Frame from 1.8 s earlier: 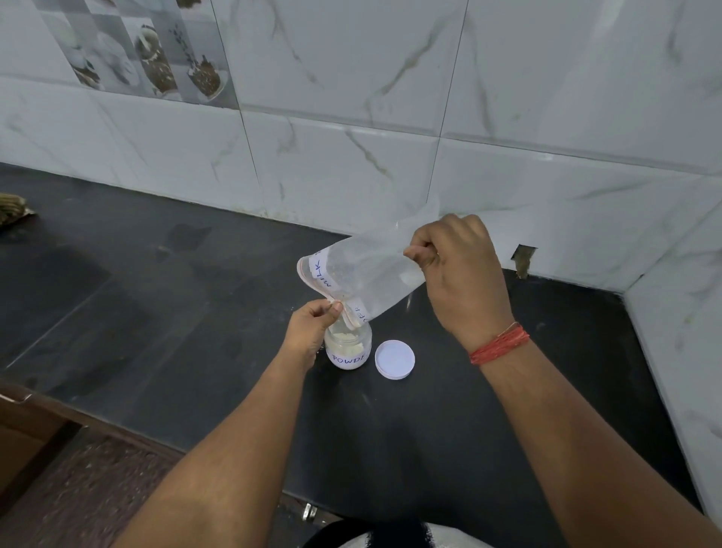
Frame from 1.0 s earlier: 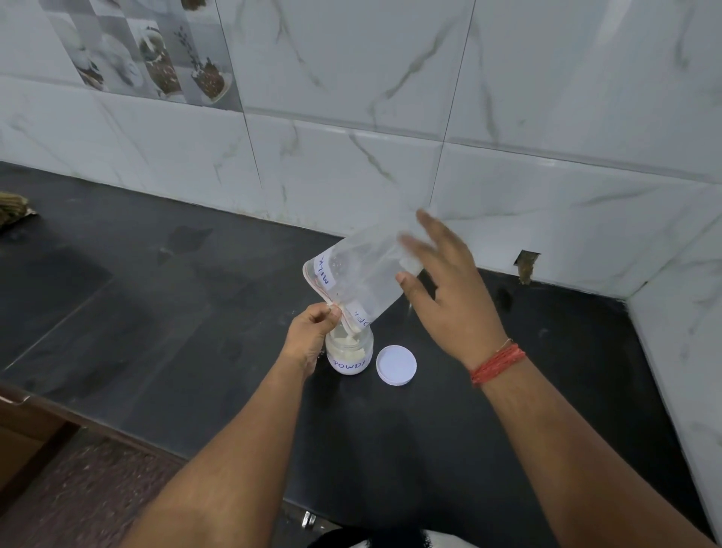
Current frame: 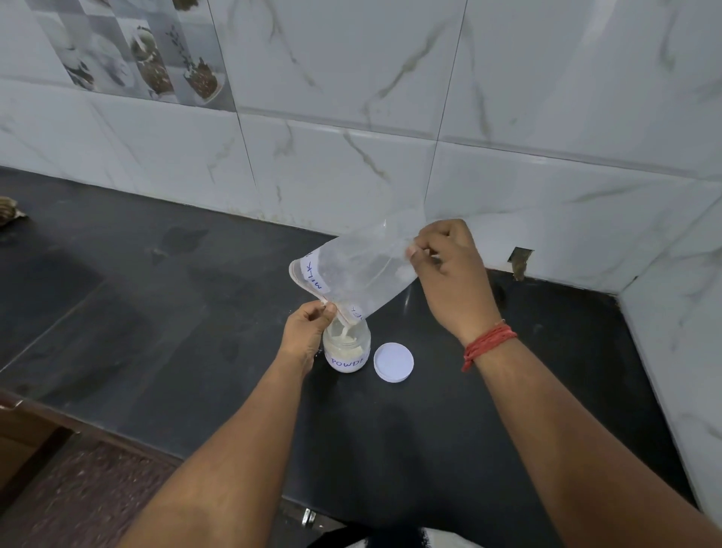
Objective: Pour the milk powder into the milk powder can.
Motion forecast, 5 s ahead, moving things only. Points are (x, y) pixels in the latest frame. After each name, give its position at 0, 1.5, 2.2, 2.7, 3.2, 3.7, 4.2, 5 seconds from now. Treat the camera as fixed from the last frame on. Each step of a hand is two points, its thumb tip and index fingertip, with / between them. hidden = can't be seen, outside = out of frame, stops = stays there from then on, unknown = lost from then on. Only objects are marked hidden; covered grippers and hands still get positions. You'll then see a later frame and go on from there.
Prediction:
clear zip bag labelled MILK POWDER: (359, 268) (355, 276) (357, 274) (362, 278) (417, 295) (458, 350) (493, 376) (532, 395)
left hand: (333, 308)/(332, 306) (338, 312)/(342, 311) (340, 313)/(343, 312) (344, 316)/(346, 313) (359, 297)/(352, 299) (444, 294)/(451, 292) (483, 330)/(491, 320) (563, 320)/(523, 341)
right hand: (413, 249)/(409, 256) (401, 259)/(396, 260) (404, 256)/(397, 257) (415, 255)/(407, 255) (496, 328)/(490, 311) (529, 364)/(545, 328) (564, 347)/(556, 323) (567, 346)/(564, 337)

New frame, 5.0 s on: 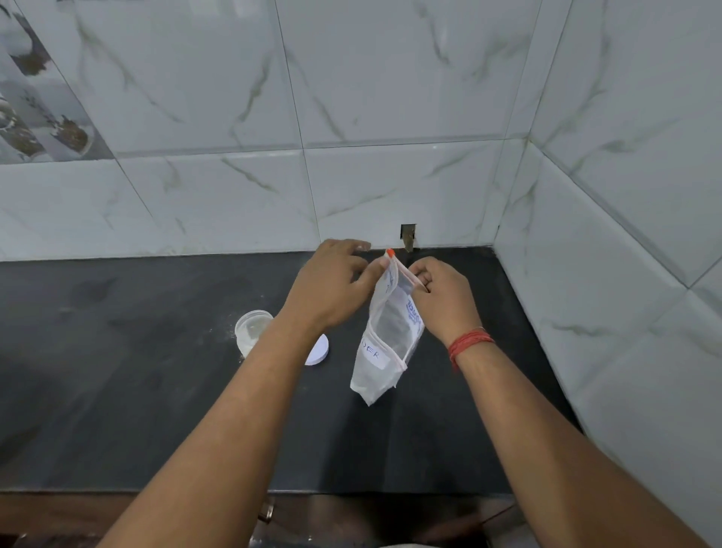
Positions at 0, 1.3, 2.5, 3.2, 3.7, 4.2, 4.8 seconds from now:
clear zip bag labelled MILK POWDER: (389, 328) (380, 263) (365, 263) (360, 255) (369, 257) (355, 232) (359, 230)
left hand: (381, 260)/(371, 287) (332, 250)/(331, 254) (341, 232)/(347, 226) (312, 232)/(297, 228) (311, 256)/(319, 263) (293, 210)/(298, 229) (286, 210)/(293, 225)
right hand: (413, 284)/(408, 278) (421, 240)/(415, 238) (407, 236)/(400, 234) (430, 223)/(427, 236) (433, 223)/(428, 230) (401, 288)/(398, 280) (408, 257)/(401, 253)

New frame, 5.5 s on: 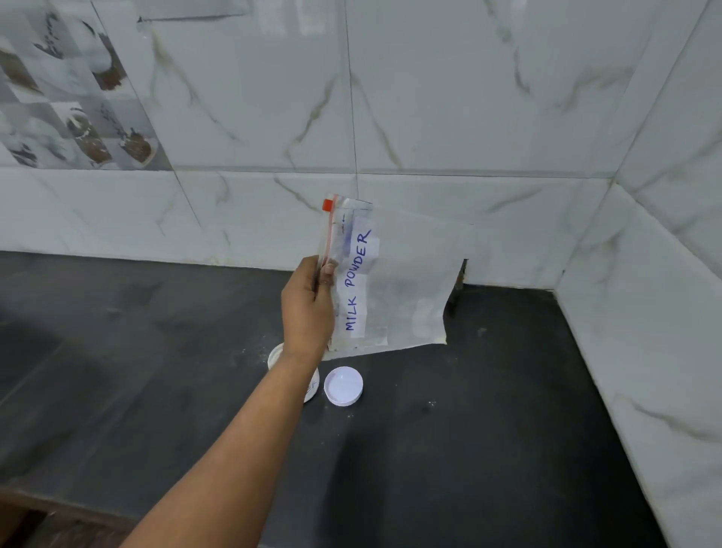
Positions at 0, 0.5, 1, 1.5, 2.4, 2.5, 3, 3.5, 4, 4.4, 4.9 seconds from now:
clear zip bag labelled MILK POWDER: (391, 279) (400, 276) (412, 271) (308, 269) (264, 277) (262, 280) (259, 295) (253, 287) (259, 302) (256, 304) (297, 302)
left hand: (326, 263)/(330, 282) (335, 259)/(339, 277) (336, 255)/(339, 276) (250, 299)/(261, 299) (244, 330)/(245, 318) (244, 331)/(244, 317) (241, 329)/(240, 318) (245, 332)/(244, 322) (243, 331)/(242, 324) (243, 327)/(244, 322) (249, 309)/(257, 305)

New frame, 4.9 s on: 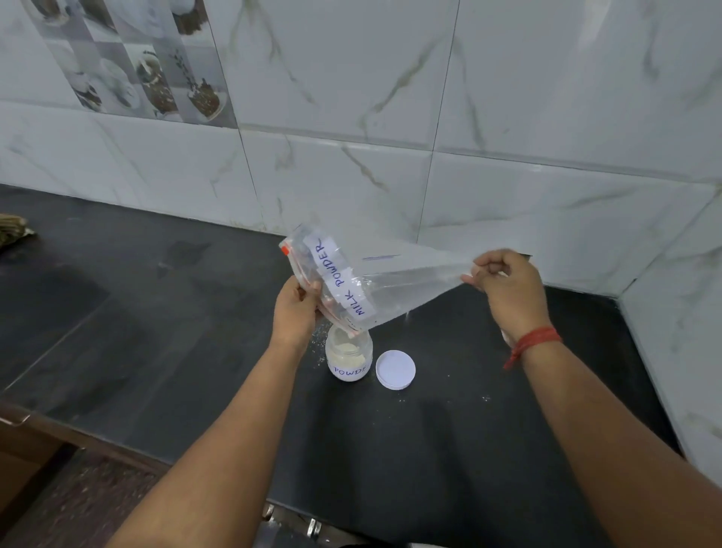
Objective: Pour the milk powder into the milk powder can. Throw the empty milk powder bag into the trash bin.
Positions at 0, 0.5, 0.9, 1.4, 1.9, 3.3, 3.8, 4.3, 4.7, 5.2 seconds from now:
clear zip bag labelled MILK POWDER: (370, 280) (503, 319) (574, 334) (610, 387) (634, 466) hidden hidden hidden hidden hidden
left hand: (317, 281)/(324, 278) (457, 278)/(470, 274) (520, 296)/(545, 295) (560, 309)/(542, 253) (531, 401)/(552, 398) outside unknown
right hand: (474, 270)/(474, 263) (561, 377)/(562, 359) (603, 355)/(622, 314) (640, 365)/(637, 353) (688, 466)/(687, 444) unknown

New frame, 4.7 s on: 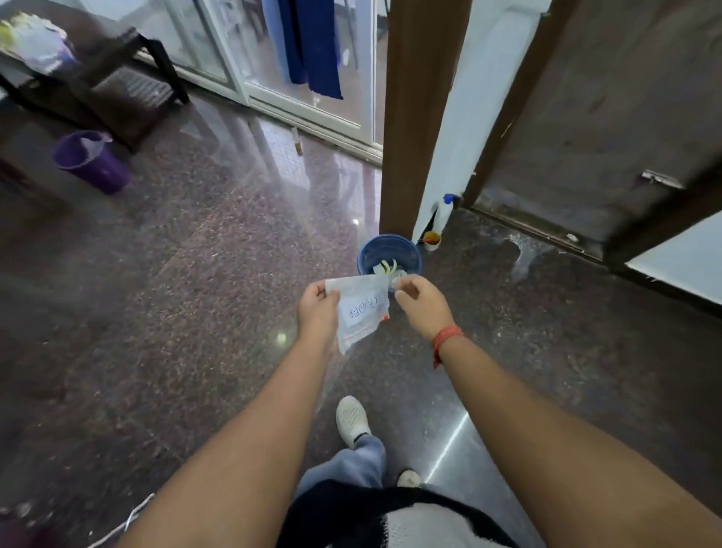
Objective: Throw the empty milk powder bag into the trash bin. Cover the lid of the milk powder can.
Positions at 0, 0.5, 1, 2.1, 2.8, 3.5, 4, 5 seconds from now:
clear zip bag labelled MILK POWDER: (360, 307) (392, 233) (397, 252) (396, 270) hidden hidden hidden hidden
left hand: (335, 293)/(338, 288) (385, 233)/(389, 231) (398, 241)/(402, 245) (225, 367)/(229, 363) unknown
right hand: (398, 294)/(393, 288) (394, 244)/(385, 238) (399, 255)/(394, 253) (241, 318)/(254, 334) unknown

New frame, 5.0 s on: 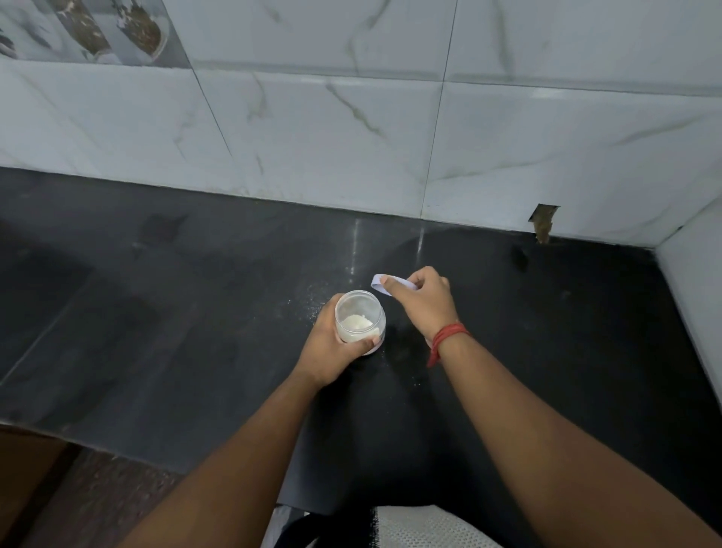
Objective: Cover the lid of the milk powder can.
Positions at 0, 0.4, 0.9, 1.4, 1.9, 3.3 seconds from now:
round white lid: (391, 285) (357, 310) (355, 316) (357, 311) (354, 313) (396, 314)
small clear labelled milk powder jar: (360, 323) (356, 328) (356, 332) (359, 330) (355, 331) (397, 336)
left hand: (377, 336)/(360, 297) (379, 342)/(357, 295) (376, 345)/(358, 296) (373, 344)/(358, 298) (377, 343)/(359, 298) (391, 319)/(388, 300)
right hand: (383, 277)/(404, 287) (356, 331)/(356, 302) (368, 325)/(332, 305) (346, 311)/(371, 298) (349, 328)/(351, 293) (422, 315)/(408, 308)

